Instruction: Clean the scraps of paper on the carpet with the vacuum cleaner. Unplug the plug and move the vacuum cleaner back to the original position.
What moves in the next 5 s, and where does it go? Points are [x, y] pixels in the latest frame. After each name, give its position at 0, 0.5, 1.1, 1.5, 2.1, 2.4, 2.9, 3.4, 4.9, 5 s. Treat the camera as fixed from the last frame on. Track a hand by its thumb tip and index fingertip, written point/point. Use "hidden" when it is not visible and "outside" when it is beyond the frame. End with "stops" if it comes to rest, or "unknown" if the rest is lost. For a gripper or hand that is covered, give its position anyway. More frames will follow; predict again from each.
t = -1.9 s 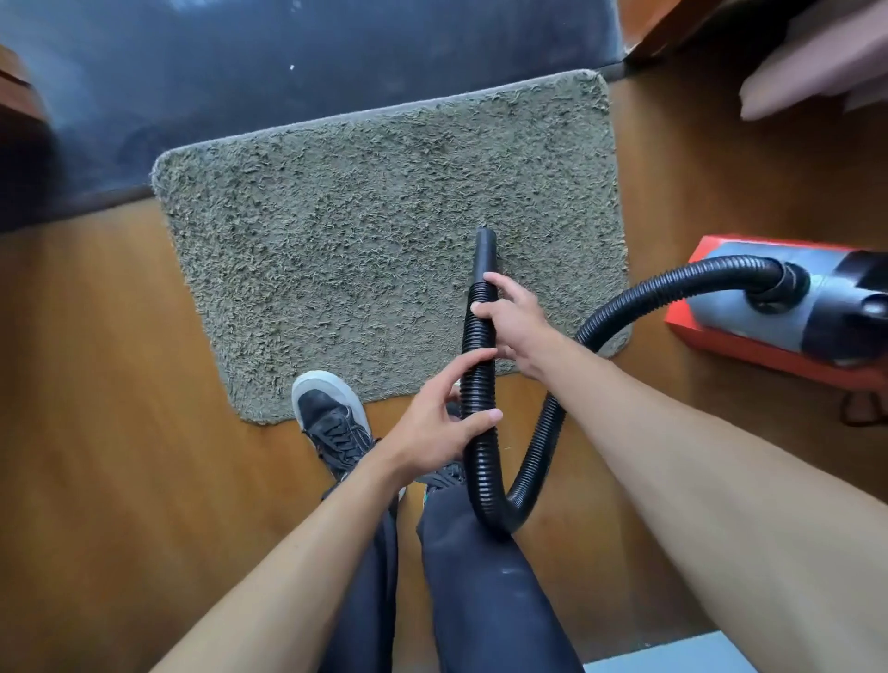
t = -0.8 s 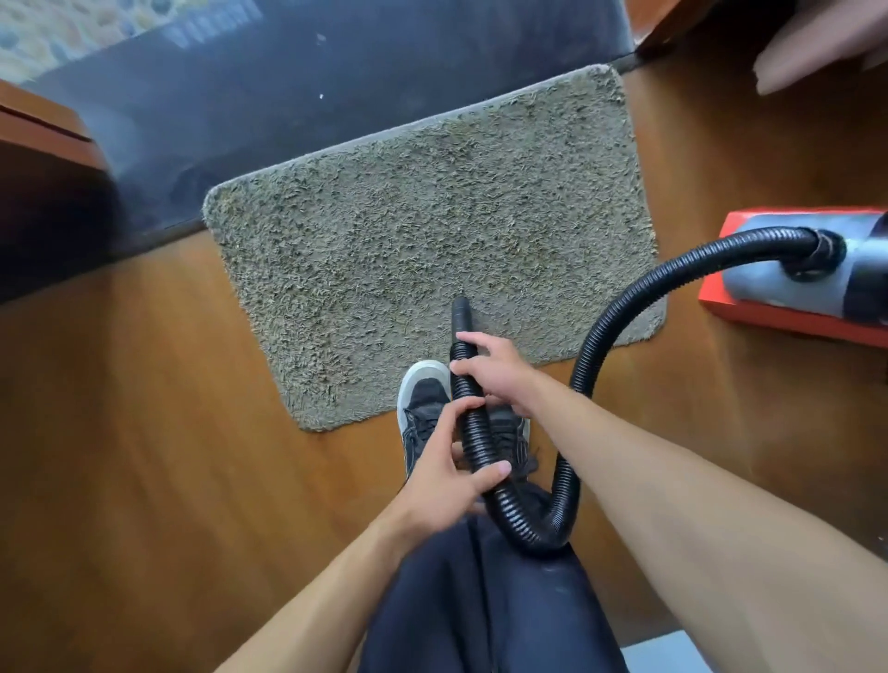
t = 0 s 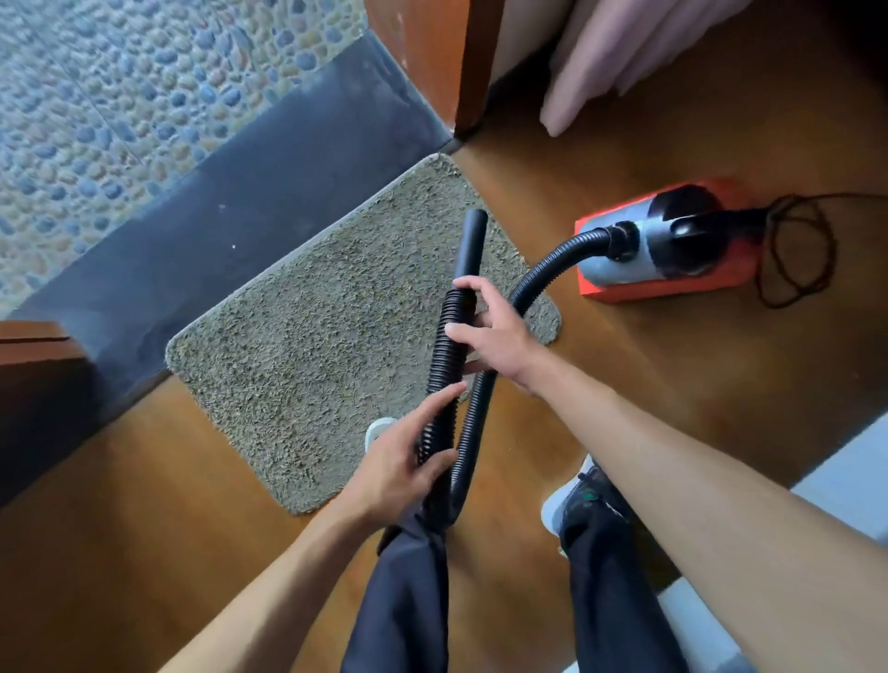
black ribbed vacuum hose: [444, 493] [699, 533] outside outside outside outside outside [880, 390] [789, 403] [795, 404]
left hand: [452, 451]/[463, 380] [665, 467]/[695, 398] [855, 489]/outside outside outside outside outside [860, 385]/[880, 360] [789, 384]/[786, 360] [794, 386]/[792, 361]
right hand: [447, 332]/[446, 291] [641, 327]/[654, 285] [869, 366]/outside outside outside outside outside [851, 341]/[847, 323] [760, 264]/[747, 229] [785, 265]/[769, 239]

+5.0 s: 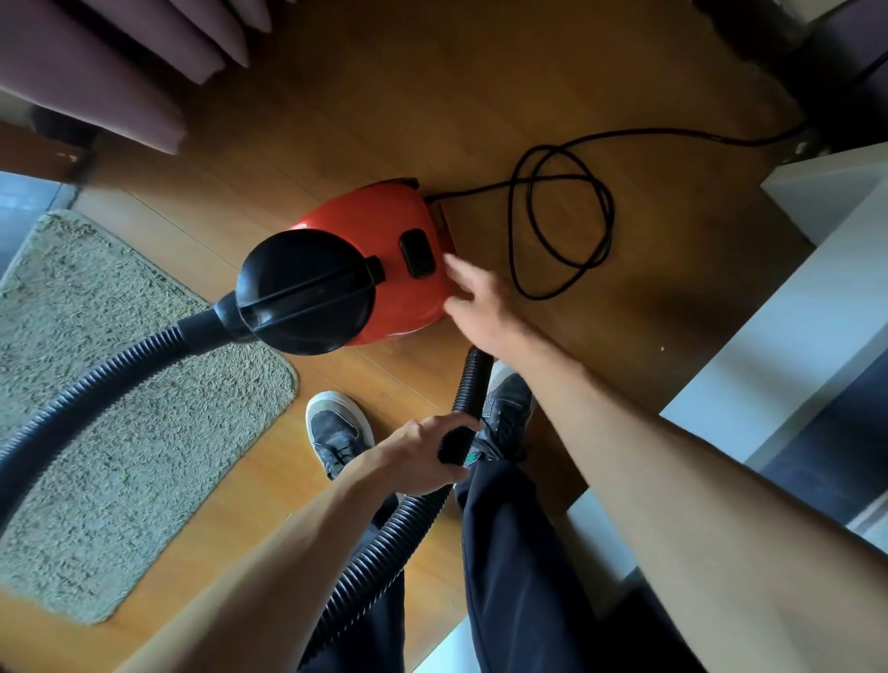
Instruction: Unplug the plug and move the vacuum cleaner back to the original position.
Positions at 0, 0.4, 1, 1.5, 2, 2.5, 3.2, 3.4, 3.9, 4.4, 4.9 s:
black ribbed vacuum hose: [382, 555] [389, 566] [332, 622] [265, 611] [387, 485] [376, 449] [275, 600] stops
left hand: [464, 469]/[482, 422] [470, 484]/[493, 436] [423, 526]/[470, 473] [346, 543]/[396, 509] [331, 508]/[374, 486] [318, 469]/[361, 446] [379, 480]/[381, 388] [396, 491]/[392, 344] unknown
right hand: [451, 304]/[449, 258] [479, 397]/[496, 354] [469, 426]/[493, 368] [432, 462]/[474, 421] [409, 479]/[444, 445] [431, 485]/[442, 454] [451, 495]/[485, 436] [504, 513]/[566, 406] unknown

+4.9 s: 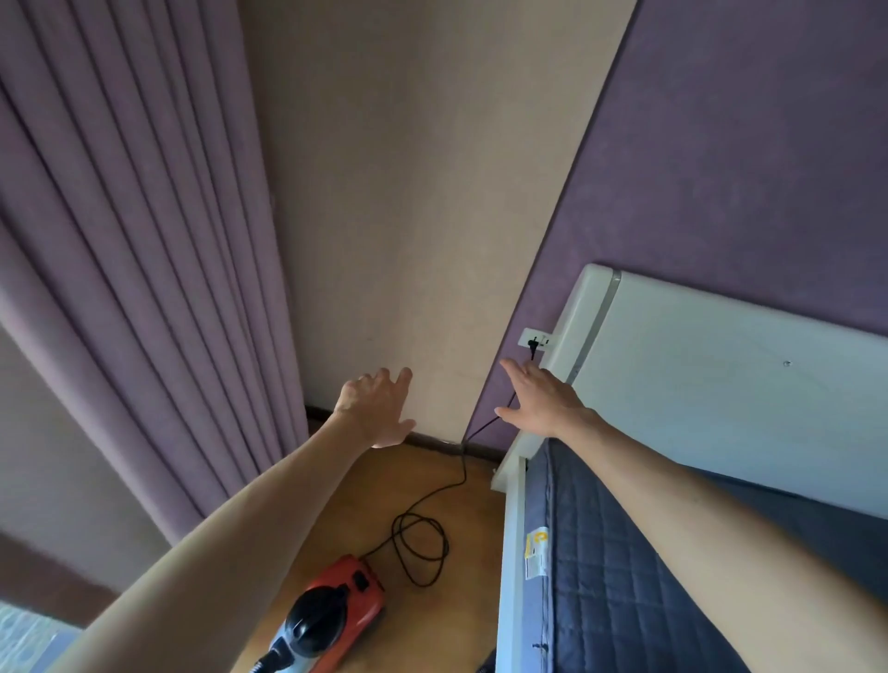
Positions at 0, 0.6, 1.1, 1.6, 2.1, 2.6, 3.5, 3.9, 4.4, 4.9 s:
black power cord with plug: [420, 541] [420, 541] [420, 541] [420, 541] [420, 541] [420, 541] [524, 380] [526, 378] [492, 419] [423, 423]
left hand: [416, 415]/[406, 365] [444, 392]/[433, 347] [498, 372]/[489, 338] [517, 378]/[507, 353] [509, 405]/[502, 389] [515, 404]/[515, 392] [511, 409]/[513, 403] [512, 414]/[513, 412] [488, 449]/[489, 446] [449, 472]/[451, 470]
right hand: [496, 407]/[503, 359] [532, 394]/[545, 351] [555, 384]/[568, 357] [547, 366]/[556, 344] [522, 361]/[540, 344] [522, 356]/[540, 347] [532, 352]/[532, 350] [526, 356]/[529, 351] [503, 380]/[506, 382] [442, 394]/[443, 395]

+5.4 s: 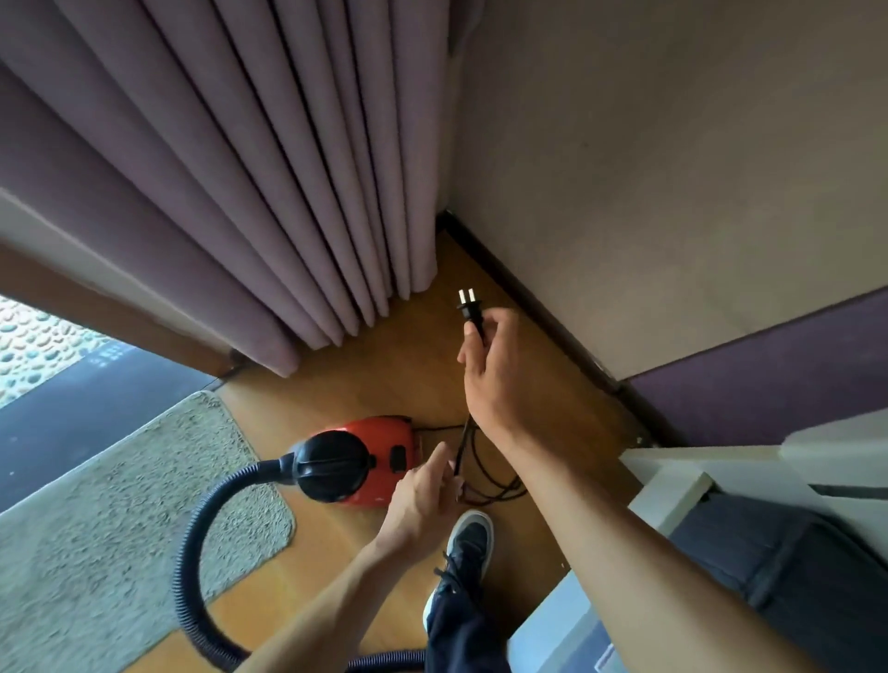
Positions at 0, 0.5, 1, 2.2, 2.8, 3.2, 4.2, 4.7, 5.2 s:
red canister vacuum cleaner: [354, 462] [354, 462] [354, 462] [354, 462] [354, 462] [364, 464] [369, 450] stops
black ribbed vacuum hose: [187, 583] [187, 583] [187, 583] [187, 583] [187, 583] [187, 583] [187, 583] [187, 583] outside
black power cord with plug: [472, 312] [382, 332] [341, 352] [314, 410] [315, 417] [328, 430] [470, 445] stops
left hand: [451, 477]/[448, 474] [373, 497]/[364, 495] [328, 521]/[316, 520] [383, 510]/[372, 509] [383, 494]/[377, 496] [397, 475]/[393, 476] [386, 588]/[390, 590] [331, 670]/outside [302, 667]/outside
right hand: [469, 326]/[477, 319] [331, 353]/[340, 350] [265, 379]/[276, 380] [262, 444]/[266, 442] [269, 447]/[272, 444] [294, 454]/[294, 451] [293, 472]/[298, 460] [294, 479]/[296, 460] [296, 480]/[303, 458]

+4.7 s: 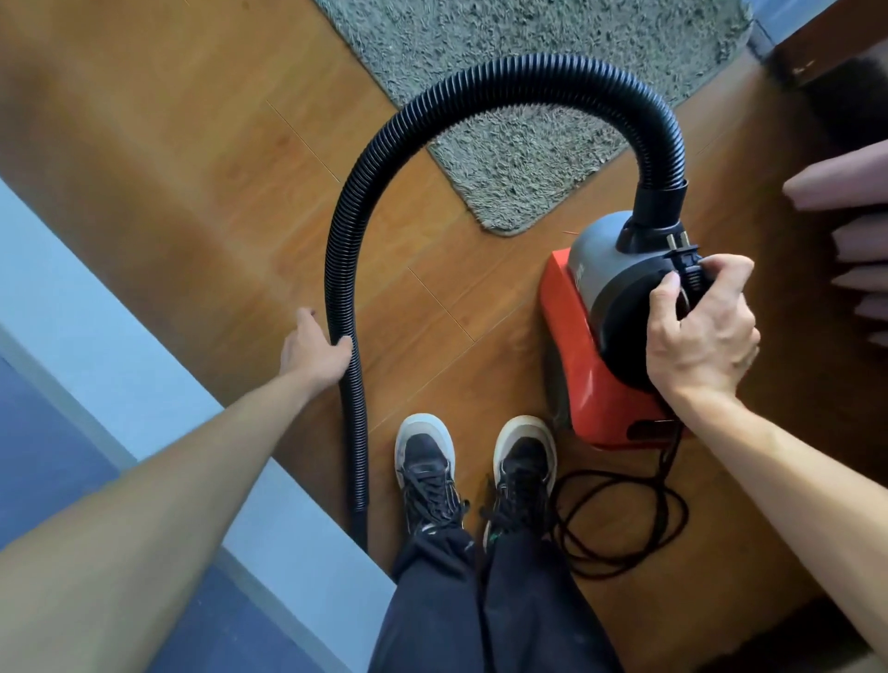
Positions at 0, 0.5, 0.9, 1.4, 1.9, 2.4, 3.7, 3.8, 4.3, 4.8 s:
red canister vacuum cleaner: [617, 337] [621, 336] [621, 338] [661, 338] hidden hidden hidden hidden hidden hidden
black ribbed vacuum hose: [354, 201] [356, 181] [353, 170] [238, 65] hidden hidden hidden hidden hidden hidden
black power cord with plug: [631, 500] [628, 501] [626, 513] [647, 553] hidden hidden hidden hidden hidden hidden
left hand: [350, 336]/[311, 312] [351, 293]/[332, 285] [363, 293]/[351, 290] [308, 243]/[277, 226] unknown
right hand: [680, 273]/[709, 266] [670, 275]/[713, 281] [669, 274]/[707, 279] [733, 230]/[789, 238] unknown

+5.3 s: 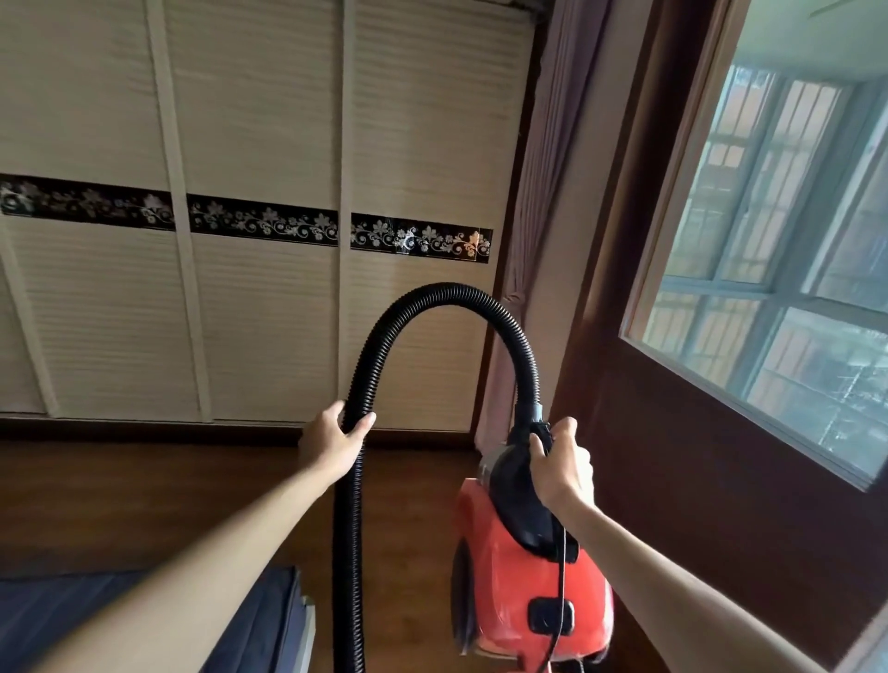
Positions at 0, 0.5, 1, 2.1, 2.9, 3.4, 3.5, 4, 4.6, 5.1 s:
red canister vacuum cleaner: [530, 562] [491, 473] [481, 403] [450, 347] [455, 334] [468, 333] [469, 334] [462, 341] [441, 355] [424, 365]
black ribbed vacuum hose: [365, 377] [362, 343] [381, 313] [386, 288] [408, 289] [435, 290] [441, 292] [471, 304] [468, 317] [457, 330]
black power cord with plug: [562, 590] [512, 486] [490, 414] [453, 363] [455, 348] [461, 345] [458, 347] [436, 350] [410, 360] [398, 367]
left hand: [373, 412]/[349, 407] [369, 377]/[351, 382] [390, 337]/[368, 335] [387, 302]/[381, 301] [408, 299]/[404, 298] [433, 299]/[431, 298] [438, 300]/[436, 299] [462, 310]/[464, 311] [460, 321]/[464, 322] [447, 334]/[449, 336]
right hand: [535, 435]/[554, 440] [490, 390]/[506, 394] [480, 350]/[490, 353] [458, 311]/[465, 313] [466, 309]/[470, 311] [482, 311]/[486, 312] [485, 313]/[488, 315] [487, 327]/[489, 328] [468, 343]/[470, 346] [452, 357]/[454, 359]

